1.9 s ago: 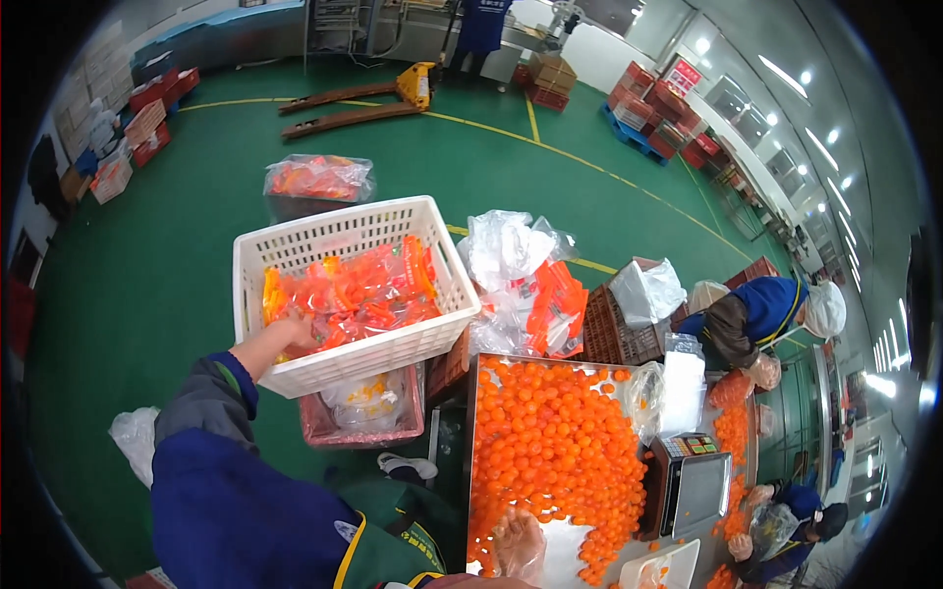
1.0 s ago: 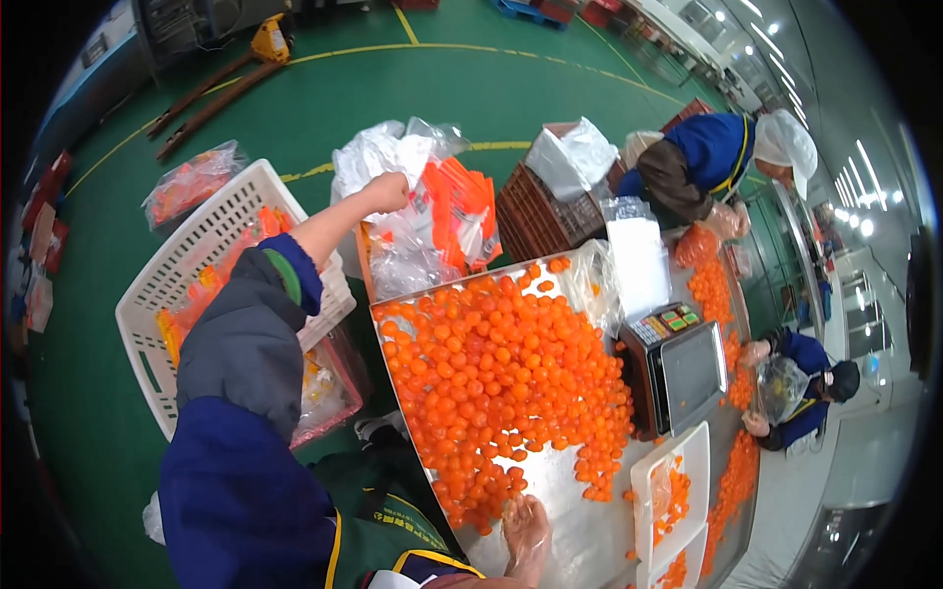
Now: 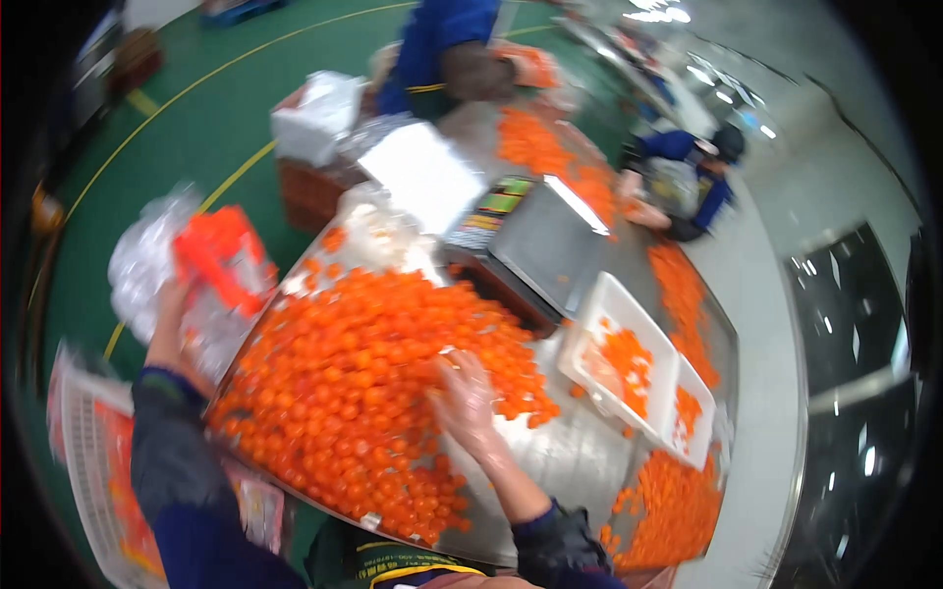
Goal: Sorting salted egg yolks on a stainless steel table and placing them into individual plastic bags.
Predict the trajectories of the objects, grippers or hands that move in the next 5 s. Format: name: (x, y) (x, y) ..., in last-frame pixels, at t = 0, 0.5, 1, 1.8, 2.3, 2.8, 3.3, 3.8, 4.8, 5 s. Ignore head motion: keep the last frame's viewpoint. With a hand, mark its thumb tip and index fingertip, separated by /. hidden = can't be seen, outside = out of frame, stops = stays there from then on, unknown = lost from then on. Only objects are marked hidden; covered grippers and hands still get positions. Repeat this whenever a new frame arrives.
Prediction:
clear plastic bag with orange top: (206, 268) (208, 271) (200, 266) (157, 461) (272, 533) (357, 534) (357, 532) (323, 527) (350, 527) (348, 527)
handful of orange egg yolks: hidden hidden (472, 440) (465, 460) (458, 478) (419, 547) (361, 536) hidden hidden hidden
handful of orange egg yolks: hidden hidden hidden hidden hidden hidden hidden (458, 423) (403, 499) (391, 531)
left hand: (195, 270)/(192, 287) (193, 294)/(186, 286) (180, 280)/(172, 266) (139, 487)/(137, 475) (269, 553)/(271, 536) (377, 550)/(355, 528) (362, 553)/(343, 515) (325, 553)/(305, 516) (343, 546)/(332, 509) (348, 544)/(334, 506)
right hand: (432, 390)/(441, 361) (428, 418)/(427, 395) (502, 423)/(476, 412) (502, 446)/(476, 428) (489, 464)/(464, 447) (453, 511)/(408, 518) (423, 549)/(398, 538) (453, 436)/(450, 418) (441, 471)/(400, 468) (423, 496)/(378, 504)

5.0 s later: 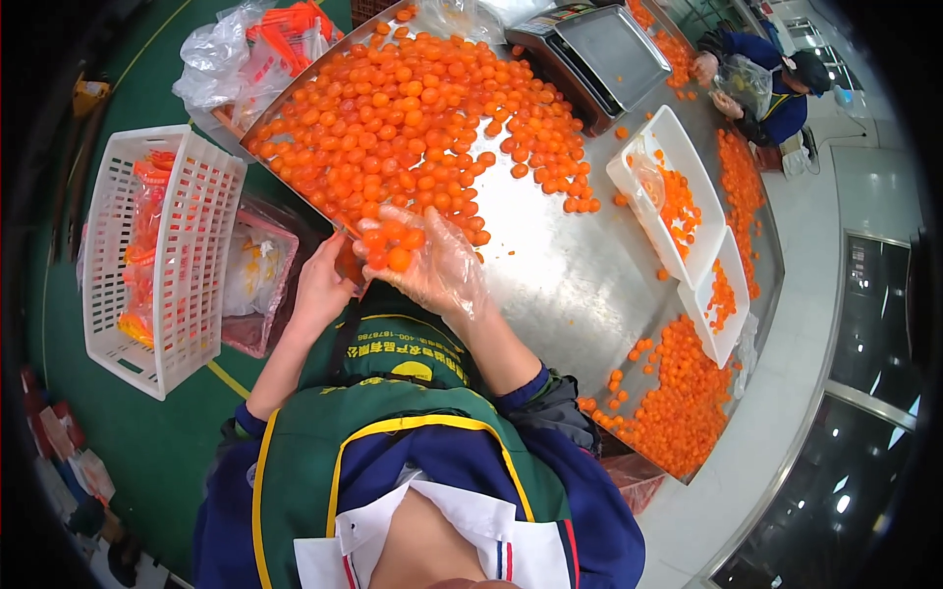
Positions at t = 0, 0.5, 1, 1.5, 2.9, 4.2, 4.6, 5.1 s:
clear plastic bag with orange top: (349, 261) (331, 263) (327, 265) (335, 264) (331, 265) (336, 262) (323, 266) (138, 292)
handful of orange egg yolks: hidden hidden (535, 164) (491, 209) (516, 146) (389, 245) (315, 271) hidden
left hand: (342, 281)/(342, 235) (325, 287)/(313, 239) (322, 287)/(312, 240) (324, 287)/(319, 244) (319, 287)/(313, 240) (324, 280)/(319, 239) (321, 285)/(312, 244) (103, 303)/(103, 294)
right hand: (433, 207)/(385, 210) (479, 191)/(473, 188) (520, 167)/(529, 162) (531, 191)/(494, 168) (502, 145)/(511, 139) (425, 201)/(368, 207) (345, 216)/(323, 247) (480, 173)/(454, 180)

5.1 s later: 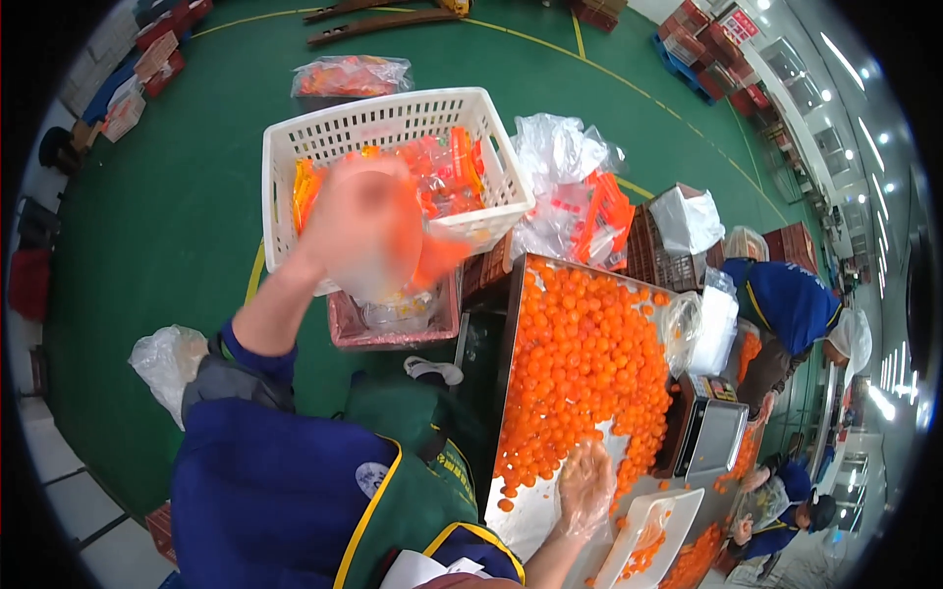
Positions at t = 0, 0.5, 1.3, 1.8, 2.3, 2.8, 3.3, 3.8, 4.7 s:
clear plastic bag with orange top: (401, 236) (449, 176) (452, 186) (426, 167) (426, 167) (426, 167) hidden hidden hidden
clear plastic bag with orange top: hidden hidden hidden hidden (574, 197) (594, 207) (493, 230) (473, 344) (499, 394)
handful of orange egg yolks: hidden hidden hidden hidden hidden (609, 395) (580, 460) (560, 453) (541, 468)
left hand: (395, 205)/(409, 208) (423, 184)/(426, 188) (444, 219)/(473, 194) (575, 202)/(570, 197) (572, 204)/(561, 201) (592, 192)/(584, 187) (452, 191)/(469, 185) (455, 336)/(479, 327) (497, 394)/(508, 388)
right hand: (610, 459)/(595, 446) (610, 459)/(598, 454) (587, 458)/(576, 453) (578, 470)/(569, 462) (595, 457)/(585, 454) (596, 395)/(614, 386) (609, 464)/(601, 439) (590, 468)/(588, 435) (567, 463)/(555, 442)

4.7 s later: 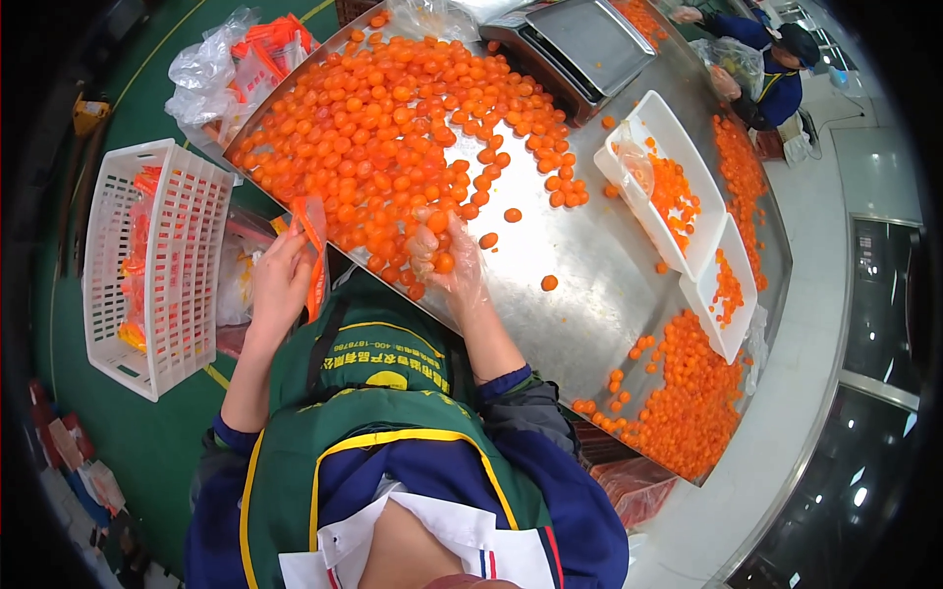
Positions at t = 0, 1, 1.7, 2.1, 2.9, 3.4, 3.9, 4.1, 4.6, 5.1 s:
clear plastic bag with orange top: (304, 253) (302, 228) (257, 265) (239, 249) (262, 227) (260, 230) (217, 231) (218, 220) (222, 234) (211, 259)
handful of orange egg yolks: (441, 243) (373, 264) (379, 255) (356, 266) (326, 274) (324, 276) (363, 253) (388, 238) (406, 237) (522, 222)
left hand: (299, 256)/(304, 240) (345, 252)/(323, 221) (262, 261)/(255, 246) (241, 284)/(232, 252) (302, 266)/(276, 234) (301, 264)/(274, 233) (229, 247)/(200, 223) (204, 271)/(199, 238) (213, 268)/(209, 255) (181, 261)/(185, 248)
right hand: (455, 212)/(419, 211) (373, 235)/(352, 250) (383, 225)/(368, 229) (355, 241)/(351, 242) (317, 251)/(322, 250) (317, 251)/(323, 251) (383, 211)/(350, 216) (423, 204)/(375, 199) (441, 204)/(395, 194) (517, 212)/(517, 213)

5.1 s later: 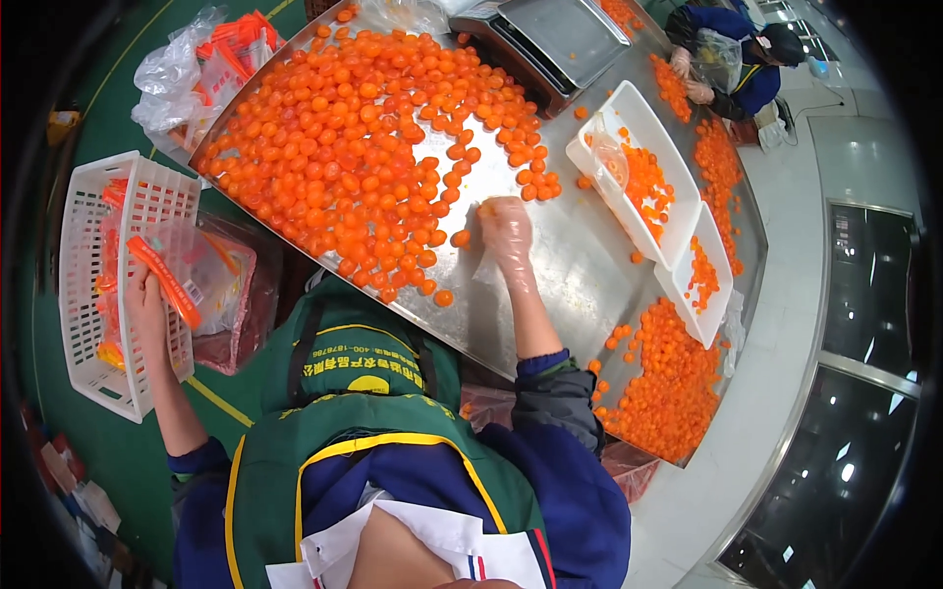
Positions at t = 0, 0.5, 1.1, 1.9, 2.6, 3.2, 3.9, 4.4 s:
clear plastic bag with orange top: (184, 272) (249, 272) (312, 286) (296, 284) (305, 281) (312, 283) (293, 281) (296, 282)
handful of orange egg yolks: (494, 218) (429, 235) (335, 301) hidden hidden hidden hidden hidden
handful of orange egg yolks: hidden hidden hidden (417, 188) (420, 213) (366, 260) hidden hidden
left hand: (154, 277)/(157, 263) (269, 286)/(265, 282) (317, 306)/(320, 262) (278, 303)/(279, 255) (284, 300)/(289, 253) (296, 290)/(300, 250) (283, 305)/(277, 257) (276, 308)/(271, 258)
right hand: (488, 207)/(488, 209) (454, 214)/(424, 203) (352, 254)/(322, 264) (407, 194)/(411, 180) (455, 188)/(418, 170) (400, 214)/(347, 217) (458, 221)/(459, 210) (467, 212)/(461, 204)

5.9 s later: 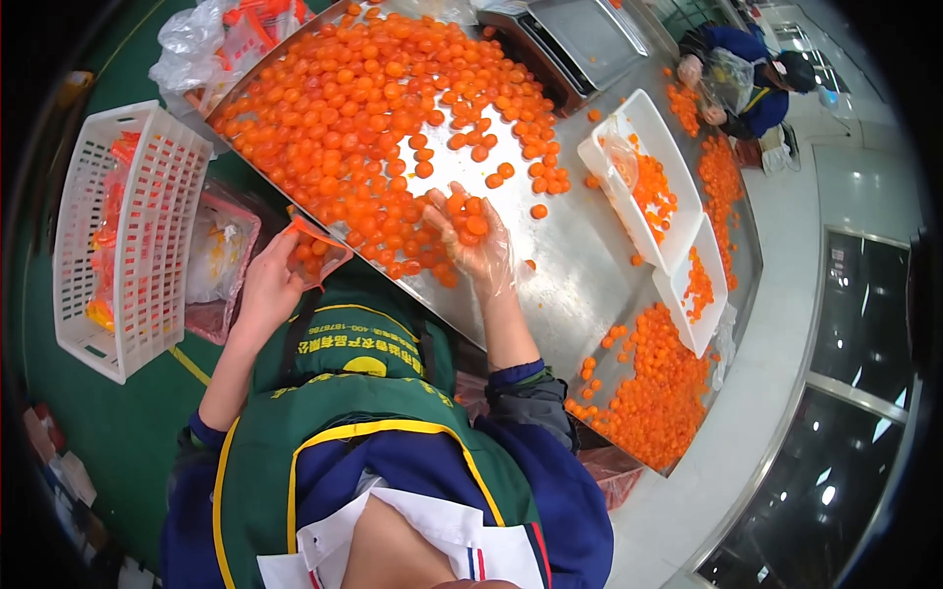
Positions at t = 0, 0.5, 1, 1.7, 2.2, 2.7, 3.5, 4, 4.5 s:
clear plastic bag with orange top: (315, 252) (318, 248) (316, 248) (312, 247) (301, 246) (295, 241) (304, 241) stops
handful of orange egg yolks: (464, 219) (400, 218) (402, 222) (342, 250) hidden hidden hidden hidden hidden
handful of orange egg yolks: hidden hidden hidden hidden hidden (519, 151) (485, 174) (397, 196) (315, 244)
left hand: (290, 274)/(303, 230) (290, 267)/(304, 221) (288, 268)/(302, 222) (300, 266)/(311, 218) (281, 267)/(291, 228) (279, 263)/(286, 225) (282, 264)/(290, 224) (283, 257)/(298, 212) (294, 258)/(299, 211)
right hand: (485, 198)/(454, 185) (422, 200)/(393, 184) (420, 203)/(395, 192) (363, 216)/(331, 220) (481, 175)/(490, 160) (514, 152)/(513, 144) (489, 157)/(484, 151) (436, 172)/(395, 159) (347, 189)/(310, 213)

